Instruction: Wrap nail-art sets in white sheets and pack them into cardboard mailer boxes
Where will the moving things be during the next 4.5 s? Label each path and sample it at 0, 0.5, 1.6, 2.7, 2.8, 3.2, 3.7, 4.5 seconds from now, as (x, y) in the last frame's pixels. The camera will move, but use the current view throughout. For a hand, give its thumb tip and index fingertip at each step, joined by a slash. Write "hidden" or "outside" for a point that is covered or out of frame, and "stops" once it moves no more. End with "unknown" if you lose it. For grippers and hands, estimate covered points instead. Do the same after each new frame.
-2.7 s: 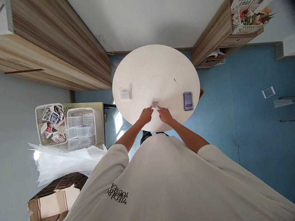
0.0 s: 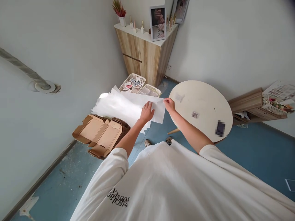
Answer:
clear case of pink press-on nails: (195, 115) (195, 115) (195, 115) (195, 115) (195, 115) (191, 108) (196, 116) (196, 116)
white wrapping sheet: (144, 106) (167, 105) (191, 106) (202, 108) (202, 109) (200, 109) (196, 107) (194, 107)
left hand: (153, 110)/(153, 102) (176, 109)/(176, 103) (191, 116)/(190, 112) (194, 117)/(195, 112) (195, 117)/(195, 112) (190, 112)/(190, 106) (194, 119)/(196, 114) (194, 119)/(196, 114)
right hand: (164, 100)/(164, 101) (192, 104)/(192, 104) (209, 116)/(210, 116) (201, 122)/(204, 118) (202, 123)/(204, 119) (200, 124)/(200, 119) (200, 127)/(198, 123) (201, 126)/(198, 127)

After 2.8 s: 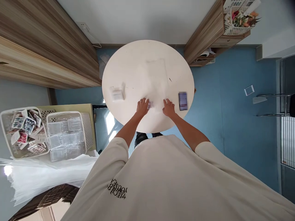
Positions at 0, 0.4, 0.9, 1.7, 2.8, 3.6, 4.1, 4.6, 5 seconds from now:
clear case of pink press-on nails: (150, 104) (140, 102) (152, 106) (153, 105) (153, 106) hidden hidden hidden hidden
white wrapping sheet: (157, 85) (156, 87) (150, 88) (149, 89) (150, 88) (149, 87) (148, 86) (150, 89) (150, 92)
left hand: (151, 108)/(150, 100) (141, 108)/(137, 99) (151, 111)/(151, 102) (152, 110)/(151, 101) (148, 105)/(149, 105) (151, 112)/(153, 105) (151, 109)/(152, 104) (149, 109)/(151, 107) (150, 112)/(149, 110)
right hand: (163, 108)/(164, 100) (161, 111)/(159, 103) (161, 116)/(158, 110) (162, 114)/(160, 114) (161, 110)/(157, 109) (158, 112)/(153, 108) (157, 109)/(152, 106) (156, 108)/(152, 107) (156, 111)/(152, 110)

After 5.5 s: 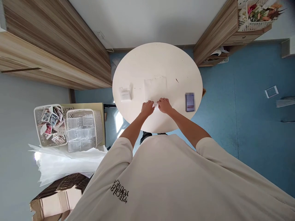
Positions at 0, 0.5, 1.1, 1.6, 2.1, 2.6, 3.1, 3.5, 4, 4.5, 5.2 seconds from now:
left hand: (154, 107)/(154, 104) (153, 107)/(156, 102) (159, 110)/(162, 105) (161, 110)/(162, 103) (156, 108)/(159, 99) (148, 108)/(145, 103) (148, 109)/(146, 107) (148, 109)/(148, 108) (156, 108)/(155, 108) (155, 110)/(158, 108) (152, 117)/(158, 109)
right hand: (159, 106)/(157, 104) (160, 104)/(159, 101) (165, 106)/(169, 105) (166, 108)/(167, 108) (160, 108)/(160, 103) (158, 111)/(156, 105) (156, 113)/(155, 106) (157, 113)/(155, 106) (159, 112)/(155, 106) (160, 111)/(157, 105) (161, 113)/(155, 106)

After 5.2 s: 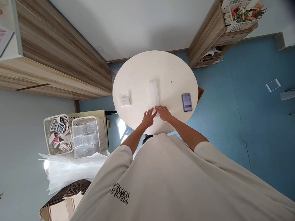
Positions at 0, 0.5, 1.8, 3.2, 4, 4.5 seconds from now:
white wrapping sheet: (154, 95) (155, 95) (153, 103) (153, 108) (153, 105) (144, 102)
left hand: (151, 120)/(156, 111) (152, 114)/(156, 107) (151, 112)/(151, 112) (150, 116)/(151, 113) (148, 116)/(151, 109) (131, 111)/(130, 102)
right hand: (160, 114)/(154, 108) (159, 113)/(153, 108) (154, 111)/(154, 108) (157, 115)/(154, 112) (154, 107)/(157, 107) (146, 104)/(148, 105)

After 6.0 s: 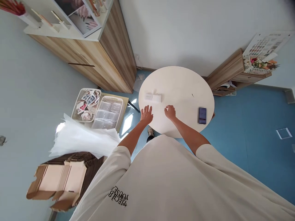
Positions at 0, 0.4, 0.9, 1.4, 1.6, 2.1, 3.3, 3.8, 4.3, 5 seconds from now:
brown cardboard mailer blank: (58, 181) (58, 181) (58, 181) (58, 181) (64, 178) (63, 178) (87, 151) (159, 122) (181, 103) (175, 105)
left hand: (152, 115)/(152, 106) (149, 133)/(146, 124) (113, 165)/(107, 157) (80, 193)/(78, 187) (80, 193)/(79, 190) (77, 196)/(77, 190) (85, 180)/(69, 168) (159, 136)/(155, 122) (179, 110)/(177, 100) (169, 115)/(169, 112)
right hand: (166, 109)/(166, 108) (161, 124)/(160, 123) (122, 147)/(119, 148) (87, 179)/(85, 179) (83, 181)/(80, 180) (82, 179)/(84, 175) (93, 157)/(85, 147) (168, 125)/(163, 115) (187, 108)/(186, 99) (174, 118)/(176, 114)

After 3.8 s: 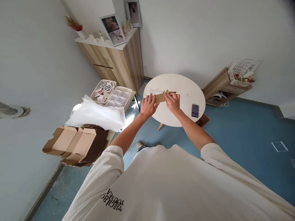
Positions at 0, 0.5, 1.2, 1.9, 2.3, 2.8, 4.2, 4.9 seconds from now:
brown cardboard mailer blank: (159, 98) (176, 89) (173, 98) (172, 101) stops
left hand: (158, 104)/(156, 95) (174, 93)/(173, 87) (167, 105)/(167, 104) (166, 113)/(169, 107) (167, 109)/(168, 107) (169, 111)/(169, 108) (169, 111)/(168, 108) (163, 106)/(162, 101)
right hand: (165, 100)/(162, 93) (180, 93)/(180, 87) (171, 107)/(173, 106) (179, 110)/(179, 110) (179, 109)/(179, 110) (177, 105)/(176, 106) (172, 111)/(172, 102) (171, 111)/(172, 101)

